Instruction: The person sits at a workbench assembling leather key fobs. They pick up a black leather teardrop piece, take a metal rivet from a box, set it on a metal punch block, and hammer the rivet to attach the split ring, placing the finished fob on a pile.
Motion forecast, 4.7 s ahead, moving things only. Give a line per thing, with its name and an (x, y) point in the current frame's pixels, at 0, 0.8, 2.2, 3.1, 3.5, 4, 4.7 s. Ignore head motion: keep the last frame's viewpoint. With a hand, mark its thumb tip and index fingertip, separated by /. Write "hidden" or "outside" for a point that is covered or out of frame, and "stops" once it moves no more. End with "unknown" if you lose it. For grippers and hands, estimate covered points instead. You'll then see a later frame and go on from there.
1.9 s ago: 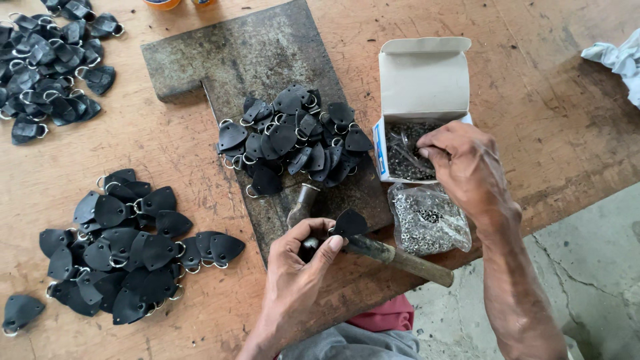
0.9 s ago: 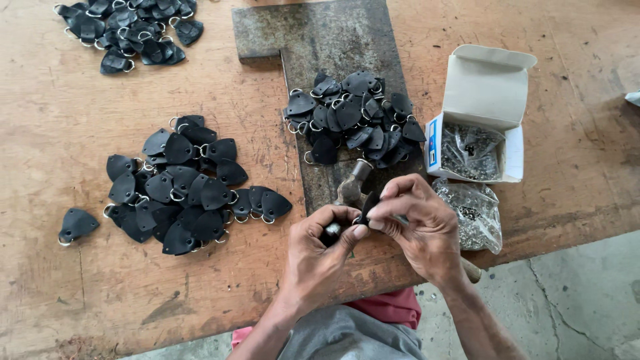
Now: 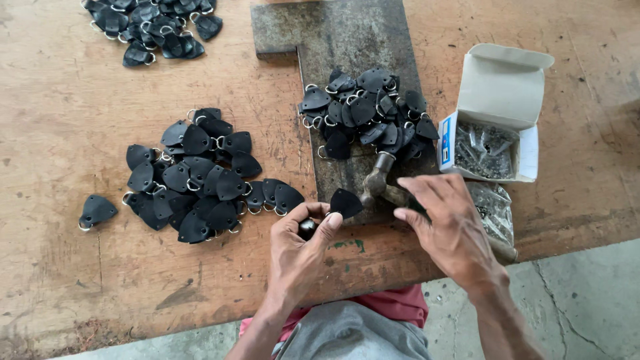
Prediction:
ball-peen hammer with wooden handle: (412, 203) (412, 203) (420, 208) (595, 301) (438, 225) (413, 227) (411, 234)
steel rivet-setting punch: (307, 228) (293, 226) (342, 209) (356, 204) (331, 191) (335, 209) (308, 184)
black leather key fob with ring: (345, 203) (341, 206) (343, 221) (343, 221) (343, 221) (340, 218) (291, 206)
left hand: (337, 217)/(335, 213) (296, 234)/(302, 221) (342, 218)/(344, 197) (351, 214)/(350, 195) (342, 203)/(338, 198) (350, 223)/(331, 201) (326, 174)/(311, 167)
right hand: (398, 215)/(399, 184) (350, 222)/(341, 181) (390, 217)/(413, 179) (537, 269)/(539, 264) (426, 229)/(423, 208) (390, 222)/(388, 188) (423, 217)/(421, 208)

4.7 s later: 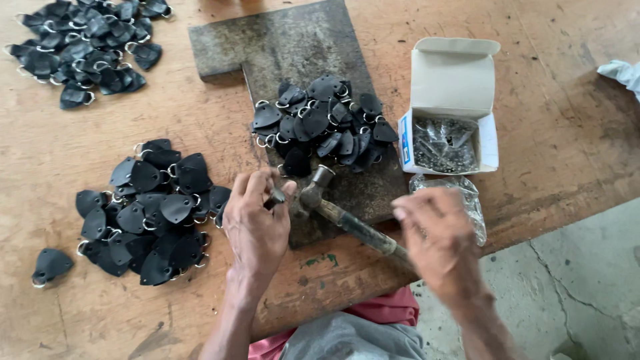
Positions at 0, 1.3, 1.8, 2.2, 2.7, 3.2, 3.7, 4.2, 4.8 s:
steel rivet-setting punch: (274, 198) (345, 264) (345, 263) (354, 251) (343, 230) (328, 223) (322, 225) (320, 231) (320, 247)
black leather key fob with ring: (296, 163) (387, 239) (394, 247) (390, 229) (383, 202) (368, 201) (356, 208) (351, 211) (344, 226)
left hand: (292, 185)/(275, 180) (351, 255)/(366, 236) (365, 248)/(380, 236) (369, 235)/(376, 219) (371, 221)/(364, 213) (357, 219)/(356, 210) (349, 224)/(348, 216) (352, 227)/(350, 220) (341, 237)/(336, 231)
right hand: (395, 214)/(392, 205) (403, 222)/(407, 219) (388, 249)/(390, 223) (406, 239)/(405, 215) (431, 165)/(431, 158) (444, 147)/(441, 140) (381, 220)/(376, 217) (360, 222)/(359, 216) (358, 226)/(357, 210)

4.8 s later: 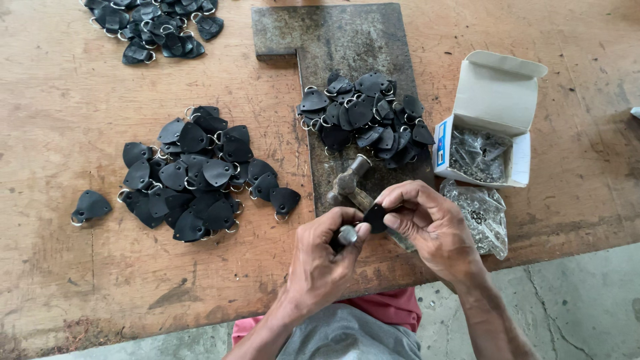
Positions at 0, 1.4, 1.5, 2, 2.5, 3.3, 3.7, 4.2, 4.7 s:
ball-peen hammer with wooden handle: (398, 234) (398, 234) (398, 234) (398, 234) (398, 234) (423, 214) (421, 202) (435, 231) (618, 296)
steel rivet-setting punch: (344, 237) (284, 215) (282, 212) (311, 204) (320, 203) (326, 205) (338, 206) (352, 204) (354, 203)
black leather key fob with ring: (376, 217) (339, 210) (338, 211) (344, 217) (345, 218) (340, 221) (340, 221) hidden hidden
left hand: (366, 230)/(361, 224) (283, 216)/(292, 200) (286, 213)/(293, 204) (327, 219)/(325, 207) (335, 218)/(333, 210) (338, 217)/(335, 207) (344, 216)/(340, 200) (350, 213)/(348, 198) (352, 212)/(350, 197)
right hand: (384, 223)/(385, 207) (348, 226)/(346, 198) (347, 227)/(346, 196) (343, 237)/(345, 206) (345, 236)/(344, 204) (379, 214)/(380, 186) (396, 202)/(412, 176) (431, 235)/(423, 228) (555, 296)/(514, 260)

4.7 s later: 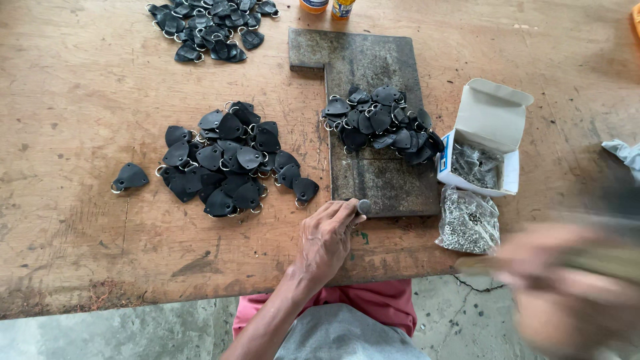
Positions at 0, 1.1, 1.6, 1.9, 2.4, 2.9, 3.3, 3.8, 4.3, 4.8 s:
ball-peen hammer with wooden handle: (590, 260) (425, 238) (432, 235) stops
steel rivet-setting punch: (362, 208) (330, 297) (277, 209) (306, 196) (332, 177) (343, 211) (353, 232) (369, 264) (374, 263) (376, 239)
black leather key fob with ring: hidden (359, 245) (332, 227) (315, 215) (288, 197) stops
black leather key fob with ring: (353, 139) (353, 139) (353, 139) (353, 139) (364, 139) (389, 172) (413, 197) (441, 236) (443, 230) (445, 210)
left hand: (360, 216)/(359, 202) (343, 279)/(329, 275) (294, 209)/(281, 210) (324, 184)/(311, 184) (324, 182)/(337, 157) (357, 208)/(350, 191) (368, 233)/(377, 215) (362, 264)/(395, 249) (379, 258)/(398, 238) (401, 239)/(393, 236)
right hand: (542, 277)/(508, 249) (393, 232)/(396, 206) (386, 263)/(385, 263) (416, 317)/(408, 318) (419, 285)/(421, 282) (455, 255)/(456, 247) (458, 256)/(455, 246) (416, 260)/(418, 250) (413, 268)/(407, 238) (461, 193)/(461, 189)

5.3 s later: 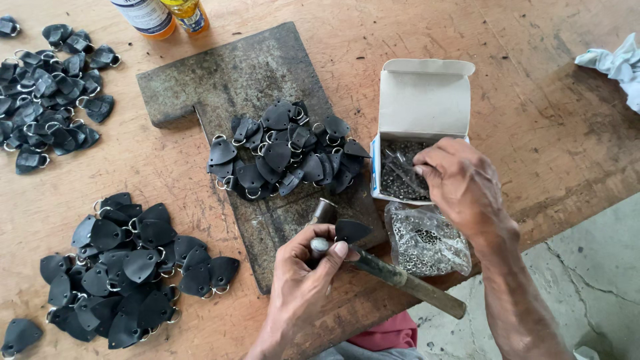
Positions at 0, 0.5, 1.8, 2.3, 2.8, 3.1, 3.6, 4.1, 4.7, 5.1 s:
steel rivet-setting punch: (318, 248) (305, 246) (287, 258) (291, 269) (294, 281) (282, 269) (243, 264) (259, 251) (275, 240) (276, 237)
black leather key fob with ring: (351, 231) (337, 231) (303, 248) (304, 251) (307, 274) (299, 250) (288, 249) (288, 259) stops
left hand: (344, 242)/(343, 232) (331, 242)/(333, 235) (318, 256)/(321, 250) (320, 265)/(317, 250) (318, 274)/(315, 273) (305, 270)/(295, 258) (233, 261)/(242, 253) (271, 260)/(269, 243) (288, 252)/(287, 238) (290, 248)/(286, 239)
right hand: (418, 167)/(416, 167) (402, 205)/(399, 196) (334, 251)/(324, 248) (333, 254)/(329, 238) (336, 262)/(325, 247) (312, 235)/(304, 227) (311, 252)/(289, 217) (311, 264)/(288, 219) stops

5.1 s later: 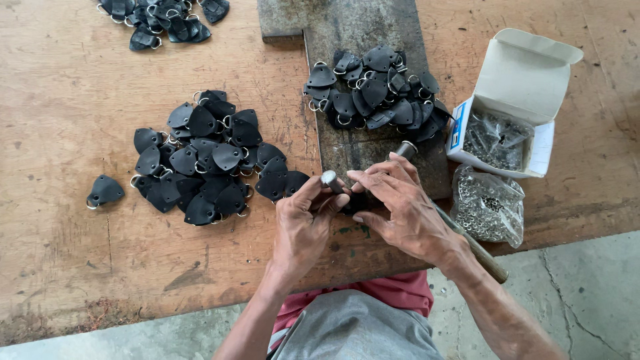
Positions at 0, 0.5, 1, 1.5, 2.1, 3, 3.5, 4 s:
ball-peen hammer with wooden handle: (443, 217) (443, 217) (429, 206) (460, 212) (435, 206) (432, 213) (438, 214) (438, 214)
steel rivet-setting punch: (334, 184) (338, 189) (354, 197) (367, 188) (365, 193) (334, 285) (275, 208) (320, 135)
black leather key fob with ring: (358, 202) (359, 205) hidden hidden hidden (360, 237) (311, 214) hidden
left hand: (344, 198)/(343, 189) (346, 200)/(343, 190) (348, 207)/(353, 189) (364, 199)/(362, 184) (364, 201)/(364, 188) (354, 272)/(334, 267) (310, 210)/(295, 209) (329, 144)/(320, 135)
right hand: (356, 223)/(349, 171) (355, 220)/(349, 191) (402, 213)/(423, 176) (452, 216)/(454, 215) (425, 220)/(427, 215) (397, 209)/(401, 175) (368, 230)/(365, 204) (365, 233)/(359, 213)

